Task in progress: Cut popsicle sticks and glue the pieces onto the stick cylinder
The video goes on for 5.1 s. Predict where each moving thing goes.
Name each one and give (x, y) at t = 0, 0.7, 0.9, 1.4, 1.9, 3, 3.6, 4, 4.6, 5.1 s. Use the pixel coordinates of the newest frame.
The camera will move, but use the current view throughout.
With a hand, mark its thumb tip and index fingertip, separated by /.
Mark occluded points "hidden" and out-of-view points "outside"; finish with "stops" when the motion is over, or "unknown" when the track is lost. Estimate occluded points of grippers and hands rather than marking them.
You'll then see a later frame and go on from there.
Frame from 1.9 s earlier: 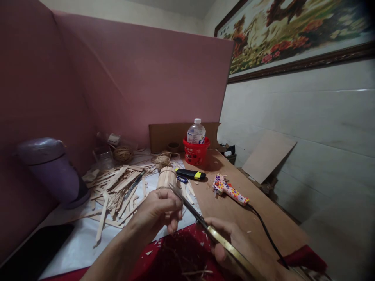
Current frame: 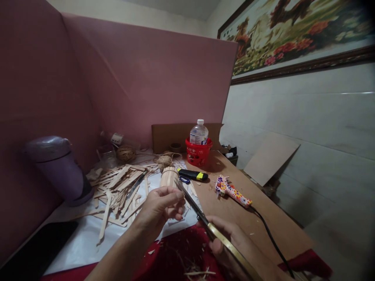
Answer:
gold-handled scissors: (211, 227) (208, 228) (210, 224) (208, 225) (206, 226) (210, 219) (212, 230) stops
popsicle stick cylinder with twine bands: (170, 180) (170, 180) (170, 180) (170, 180) (170, 180) (170, 180) (170, 180) (171, 186) (176, 179) (177, 183)
small cut popsicle stick piece: (182, 193) (181, 194) (182, 193) (181, 194) (179, 194) (178, 186) (182, 193) (183, 184) (187, 179) (184, 187)
left hand: (186, 193)/(181, 197) (185, 194)/(180, 199) (185, 193)/(181, 198) (184, 193)/(180, 199) (183, 194)/(179, 200) (180, 188)/(178, 192) (183, 194)/(181, 195) (169, 178)/(163, 174) (171, 180)/(171, 172) (179, 184)/(183, 178)
right hand: (211, 241)/(194, 236) (200, 247)/(194, 238) (207, 232)/(195, 235) (206, 239)/(194, 237) (203, 244)/(196, 239) (206, 209)/(205, 219) (180, 192)/(182, 202) (180, 183)/(184, 186) (187, 180)/(188, 182) (184, 186)/(185, 189)

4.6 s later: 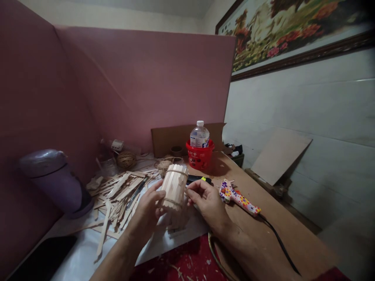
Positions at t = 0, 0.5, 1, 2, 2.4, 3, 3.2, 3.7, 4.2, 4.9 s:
popsicle stick cylinder with twine bands: (175, 188) (176, 193) (177, 194) (178, 196) stops
small cut popsicle stick piece: (186, 189) (183, 199) (181, 202) (183, 200) (184, 202) (184, 202) (184, 200) (183, 201) stops
left hand: (169, 190)/(170, 180) (176, 196)/(182, 187) (176, 202)/(179, 183) (176, 204)/(183, 185) (177, 205)/(181, 186) (177, 205)/(184, 189) (177, 204)/(185, 190) (178, 205)/(185, 192) (178, 205)/(184, 190) (178, 206)/(183, 190)
right hand: (186, 190)/(188, 192) (182, 198)/(184, 200) (185, 201)/(183, 206) (186, 200)/(186, 202) (186, 201)/(185, 203) (186, 201)/(185, 203) (187, 200)/(186, 202) (187, 201)/(185, 202) stops

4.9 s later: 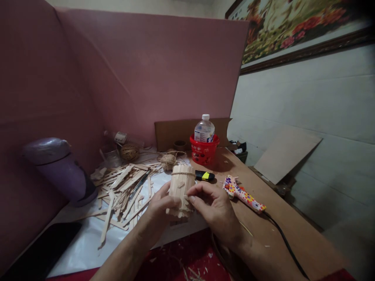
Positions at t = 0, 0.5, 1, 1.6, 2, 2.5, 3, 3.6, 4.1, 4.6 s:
small cut popsicle stick piece: (187, 197) (185, 199) (184, 199) (184, 198) (185, 198) (185, 197) (188, 193) (191, 192) (194, 189) (196, 189)
left hand: (181, 199)/(186, 183) (185, 196)/(185, 185) (183, 195)/(184, 188) (180, 198)/(187, 187) (181, 199)/(187, 184) (181, 198)/(188, 185) (179, 197)/(187, 187) (178, 201)/(184, 181) (178, 203)/(183, 181) (177, 207)/(182, 180)
right hand: (190, 196)/(188, 198) (189, 197)/(187, 201) (191, 198)/(183, 201) (191, 200)/(183, 204) (194, 203)/(183, 205) (195, 200)/(185, 202) (195, 194)/(191, 197) (197, 191)/(192, 194) (197, 188)/(194, 192) (199, 191)/(196, 193)

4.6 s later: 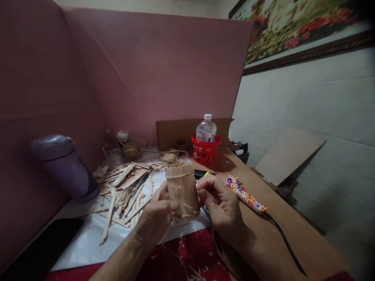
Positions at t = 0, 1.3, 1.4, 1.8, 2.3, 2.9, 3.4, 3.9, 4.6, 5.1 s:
small cut popsicle stick piece: (197, 188) (191, 183) (190, 184) (190, 183) (191, 193) (191, 194) (187, 198) (187, 202) stops
left hand: (179, 205)/(184, 178) (173, 194)/(177, 175) (173, 193)/(178, 176) (173, 192)/(179, 178) (179, 200)/(184, 180) (181, 199)/(184, 181) (182, 199)/(185, 183) (185, 196)/(185, 184) stops
right hand: (200, 189)/(198, 192) (197, 192)/(189, 187) (196, 193)/(190, 188) (196, 189)/(191, 186) (193, 191)/(190, 192) (192, 193)/(192, 194) (190, 197)/(189, 199) (191, 199)/(187, 203) (190, 198)/(186, 202) (189, 199)/(190, 203)

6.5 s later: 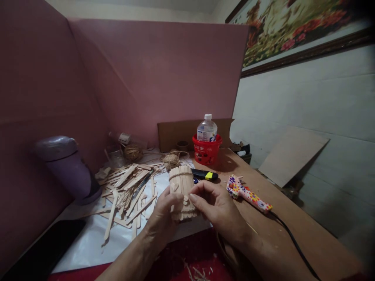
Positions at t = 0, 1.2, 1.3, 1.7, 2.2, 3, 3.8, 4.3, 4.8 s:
popsicle stick cylinder with twine bands: (183, 193) (182, 193) (182, 192) (181, 192) (185, 195) (187, 196) (179, 190) (171, 182) (171, 177)
small cut popsicle stick piece: (186, 199) (189, 198) (189, 198) (188, 199) (190, 201) (193, 203) (181, 194) (172, 184) (174, 187)
left hand: (185, 193)/(187, 186) (187, 195)/(185, 181) (187, 195)/(184, 180) (186, 193)/(184, 181) (186, 197)/(189, 183) (192, 196)/(190, 185) (181, 188)/(179, 181) (171, 182)/(169, 177) (176, 184)/(172, 182)
right hand: (189, 196)/(190, 200) (191, 193)/(191, 199) (192, 191)/(194, 200) (187, 197)/(194, 202) (189, 200)/(196, 204) (192, 201)/(200, 203) unknown

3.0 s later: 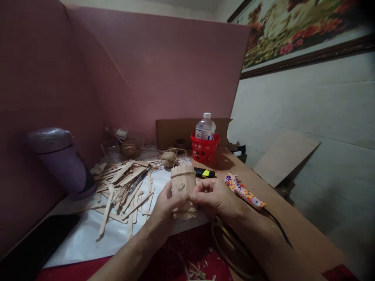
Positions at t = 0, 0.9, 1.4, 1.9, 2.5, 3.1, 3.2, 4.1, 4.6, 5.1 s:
popsicle stick cylinder with twine bands: (184, 192) (176, 186) (169, 178) (169, 172) (169, 181) (172, 184) (172, 184) (175, 186) stops
small cut popsicle stick piece: (190, 198) (179, 190) (170, 180) (171, 183) (173, 186) (178, 187) (178, 187) (181, 189) stops
left hand: (189, 192)/(188, 181) (179, 184)/(176, 178) (169, 178)/(167, 173) (173, 179)/(170, 177) (172, 180)/(172, 173) (178, 181)/(174, 172) (179, 181)/(174, 173) (176, 183)/(183, 179) (180, 187)/(180, 176) (179, 185)/(178, 174)

